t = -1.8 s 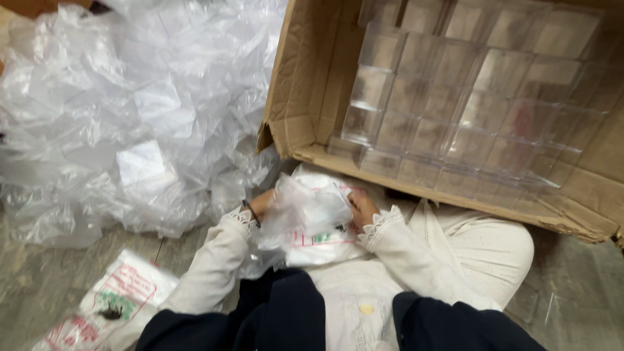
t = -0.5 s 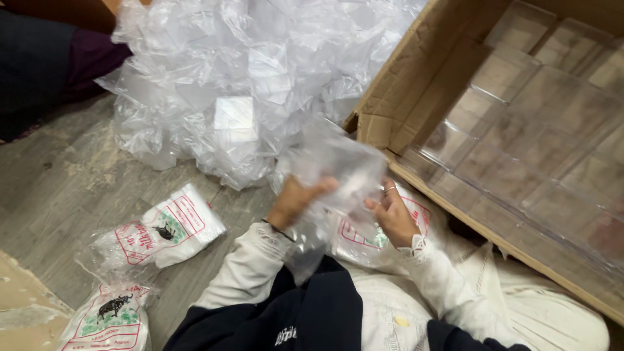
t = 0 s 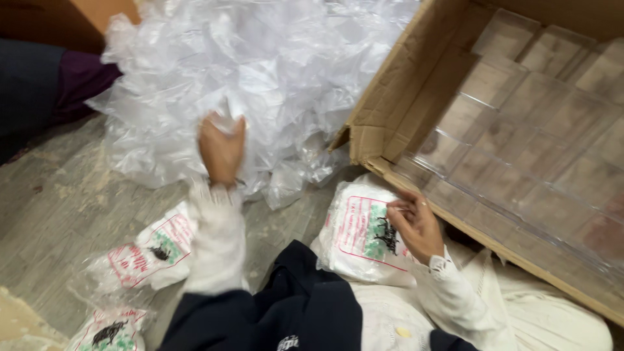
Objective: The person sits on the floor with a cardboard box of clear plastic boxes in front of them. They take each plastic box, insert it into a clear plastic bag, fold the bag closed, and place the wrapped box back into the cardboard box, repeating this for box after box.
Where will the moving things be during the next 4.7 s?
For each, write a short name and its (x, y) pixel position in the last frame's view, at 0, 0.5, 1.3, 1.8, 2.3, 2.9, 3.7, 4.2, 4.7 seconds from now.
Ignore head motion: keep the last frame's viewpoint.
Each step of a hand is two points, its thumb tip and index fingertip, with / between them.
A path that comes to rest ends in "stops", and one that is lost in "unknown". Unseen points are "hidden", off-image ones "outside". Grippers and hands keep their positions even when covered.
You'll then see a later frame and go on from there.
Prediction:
bunch of clear plastic bags: (239, 161) (366, 192) (389, 232) (365, 217) (355, 214) (336, 199) (322, 203) (305, 198) (335, 210)
clear plastic box: hidden hidden (470, 207) (449, 202) (447, 201) (453, 200) (445, 186) (409, 232) (383, 250)
left hand: (245, 122)/(234, 124) (379, 178)/(392, 164) (410, 229)/(398, 240) (391, 229)/(387, 240) (374, 221)/(369, 233) (355, 202)/(353, 213) (340, 201)/(339, 211) (315, 185)/(315, 196) (361, 213)/(359, 226)
right hand: (388, 210)/(396, 189) (402, 229)/(417, 199) (427, 242)/(422, 245) (422, 195)/(455, 185) (416, 196)/(446, 184) (421, 204)/(445, 184) (446, 213)/(430, 184) (397, 235)/(395, 213) (378, 230)/(375, 219)

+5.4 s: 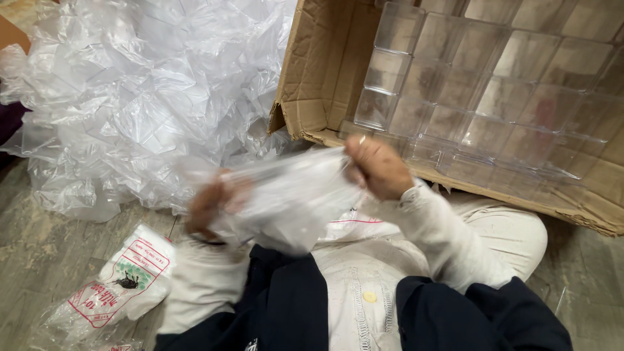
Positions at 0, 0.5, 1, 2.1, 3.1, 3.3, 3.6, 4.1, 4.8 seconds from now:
bunch of clear plastic bags: (229, 200) (268, 206) (297, 236) (198, 119) (332, 194) (335, 200) (327, 214) (398, 175) (271, 176)
clear plastic box: (332, 202) (332, 202) (323, 195) (167, 80) hidden hidden hidden hidden hidden
clear plastic bag: (297, 195) (297, 205) (317, 203) (178, 92) hidden hidden hidden hidden hidden
clear plastic box: hidden hidden hidden hidden (422, 149) (422, 149) (422, 149) (431, 152) (333, 187)
clear plastic bag: hidden hidden hidden hidden hidden hidden (367, 217) (419, 165) (324, 198)
left hand: (238, 187)/(256, 193) (271, 194)/(273, 188) (300, 199)/(296, 189) (208, 90)/(202, 109) (338, 169)/(338, 176) (343, 174)/(342, 189) (333, 195)/(333, 205) (407, 160)/(400, 158) (307, 170)/(309, 174)
right hand: (345, 152)/(342, 169) (328, 152)/(334, 148) (351, 182)/(350, 191) (329, 157)/(334, 149) (356, 164)/(356, 172) (360, 174)/(357, 182) (405, 185)/(402, 190) (450, 172)/(455, 176) (359, 174)/(358, 186)

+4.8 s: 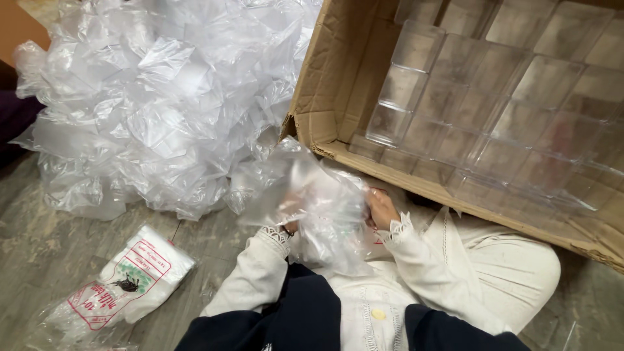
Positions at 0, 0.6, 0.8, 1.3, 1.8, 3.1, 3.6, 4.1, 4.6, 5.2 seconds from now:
bunch of clear plastic bags: (278, 190) (296, 222) (299, 220) (291, 230) (314, 245) (260, 245) (215, 210) (373, 209) (392, 213) (408, 217)
clear plastic box: (339, 205) (335, 209) (339, 210) (335, 213) (342, 217) (263, 209) hidden hidden hidden hidden
clear plastic bag: (330, 214) (326, 222) (332, 223) (325, 227) (331, 225) (263, 214) hidden hidden hidden hidden
left hand: (315, 186)/(317, 190) (315, 202)/(317, 202) (316, 201)/(318, 200) (312, 211)/(314, 207) (317, 212)/(318, 206) (257, 228)/(259, 226) (223, 207)/(208, 205) (374, 161)/(381, 143) (401, 193)/(397, 191) (421, 200)/(421, 193)
right hand: (367, 192)/(365, 204) (369, 196)/(369, 201) (372, 195)/(369, 202) (364, 203)/(356, 218) (368, 197)/(361, 201) (303, 214)/(310, 183) (350, 221)/(353, 205) (385, 195)/(388, 175) (424, 196)/(421, 194) (440, 205)/(439, 197)

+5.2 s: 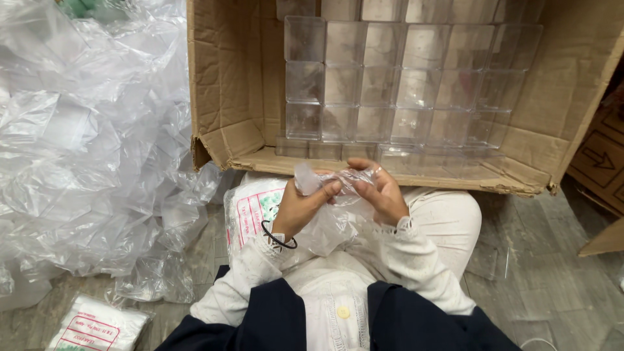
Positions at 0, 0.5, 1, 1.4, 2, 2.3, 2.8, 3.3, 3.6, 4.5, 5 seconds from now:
bunch of clear plastic bags: (331, 205) (332, 206) (346, 219) (337, 209) (128, 252) (207, 235) (230, 230) (246, 260) (215, 279) (253, 254) (246, 287)
clear plastic box: (400, 159) (400, 159) (400, 159) (402, 154) (299, 175) (246, 215) (241, 217) (241, 217) (241, 217) (272, 205) (280, 248)
clear plastic bag: hidden hidden hidden hidden hidden hidden hidden (270, 244) (274, 238) (276, 217) (279, 256)
left hand: (336, 185)/(337, 178) (331, 175)/(331, 183) (344, 194)/(345, 201) (327, 197)/(327, 194) (118, 229)/(124, 229) (214, 214)/(220, 216) (238, 214)/(242, 223) (231, 238)/(251, 242) (217, 256)/(233, 256) (237, 203)/(246, 206) (250, 242)/(260, 251)
right hand: (357, 184)/(355, 177) (368, 180)/(365, 178) (373, 192)/(370, 197) (381, 170)/(386, 160) (302, 201)/(316, 167) (261, 227)/(262, 193) (264, 205)/(265, 204) (281, 208)/(286, 211) (310, 201)/(307, 192) (299, 186)/(299, 196) (282, 195)/(284, 197)

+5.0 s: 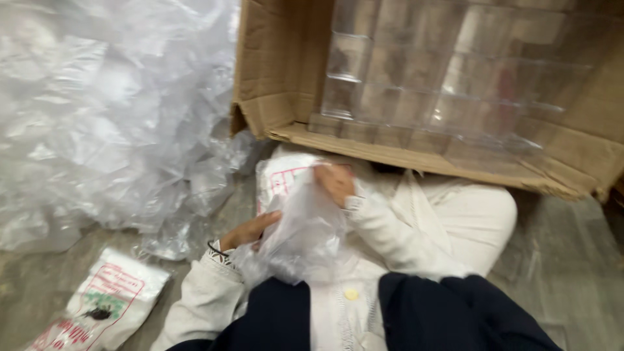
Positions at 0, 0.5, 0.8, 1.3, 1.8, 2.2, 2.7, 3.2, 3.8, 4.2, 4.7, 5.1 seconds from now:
bunch of clear plastic bags: (268, 258) (200, 261) (159, 218) (430, 169) (423, 178) (354, 210) (360, 217) (355, 201) (369, 191) (370, 199) (316, 230) (360, 213)
clear plastic box: (307, 224) (183, 212) hidden hidden hidden hidden hidden hidden hidden hidden hidden hidden
clear plastic bag: (304, 232) (183, 212) hidden hidden hidden hidden hidden hidden hidden hidden hidden hidden
clear plastic box: hidden (469, 154) (469, 154) (476, 149) (480, 143) (390, 192) (400, 194) (427, 185) (426, 197) (426, 197) (426, 197) (398, 196)
clear plastic bag: hidden hidden hidden hidden hidden hidden hidden hidden hidden hidden (386, 248) (383, 208)
clear plastic box: hidden (513, 155) (518, 160) (518, 158) (552, 152) (493, 185) (395, 191) stops
left hand: (276, 216)/(284, 225) (179, 213)/(179, 240) (184, 199)/(155, 206) (478, 140)/(455, 142) (468, 152)/(443, 136) (380, 210)/(369, 184) (369, 203)/(361, 200) (351, 161)/(366, 162) (379, 172)/(377, 171) (379, 176)/(374, 176) (326, 219)/(334, 221) (381, 184)/(381, 189)
right hand: (315, 171)/(316, 174) (455, 148)/(485, 137) (519, 151)/(543, 159) (524, 147)/(531, 161) (545, 175)/(560, 176) (496, 208)/(507, 203) (412, 207)/(417, 202) (419, 207)/(437, 182) (401, 179)/(401, 168) (415, 174)/(407, 181) (451, 245)/(442, 226) (424, 179)/(424, 189)

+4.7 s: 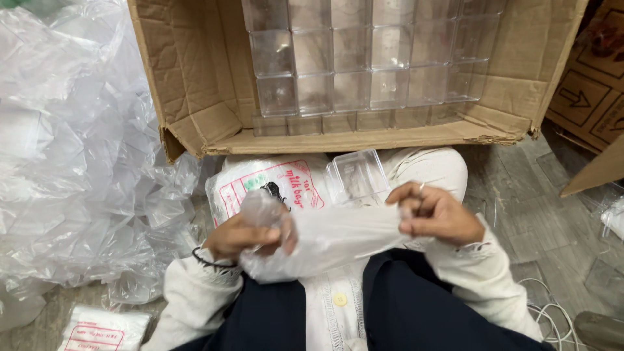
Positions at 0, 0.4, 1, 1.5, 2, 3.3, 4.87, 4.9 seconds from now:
bunch of clear plastic bags: (268, 234) (321, 204) (285, 247) (133, 281) (91, 264) (271, 194) (281, 222) (275, 225)
clear plastic box: (359, 177) (347, 179) (303, 210) (116, 262) outside hidden hidden hidden
clear plastic bag: (341, 234) (344, 193) (306, 223) (138, 257) (16, 214) hidden hidden hidden
clear plastic box: (343, 175) (343, 175) (343, 175) (343, 175) (343, 175) (343, 175) (309, 194) (301, 196)
left hand: (276, 221)/(285, 220) (335, 171)/(336, 175) (287, 197)/(299, 185) (121, 256)/(127, 257) outside (268, 173)/(264, 183) (277, 185)/(282, 199) (268, 187)/(273, 202)
right hand: (401, 215)/(391, 198) (377, 155)/(379, 165) (327, 152)/(319, 156) (306, 181)/(308, 183) (324, 178)/(327, 180) (297, 179)/(290, 168) (343, 179)/(341, 185) (334, 181)/(333, 188)

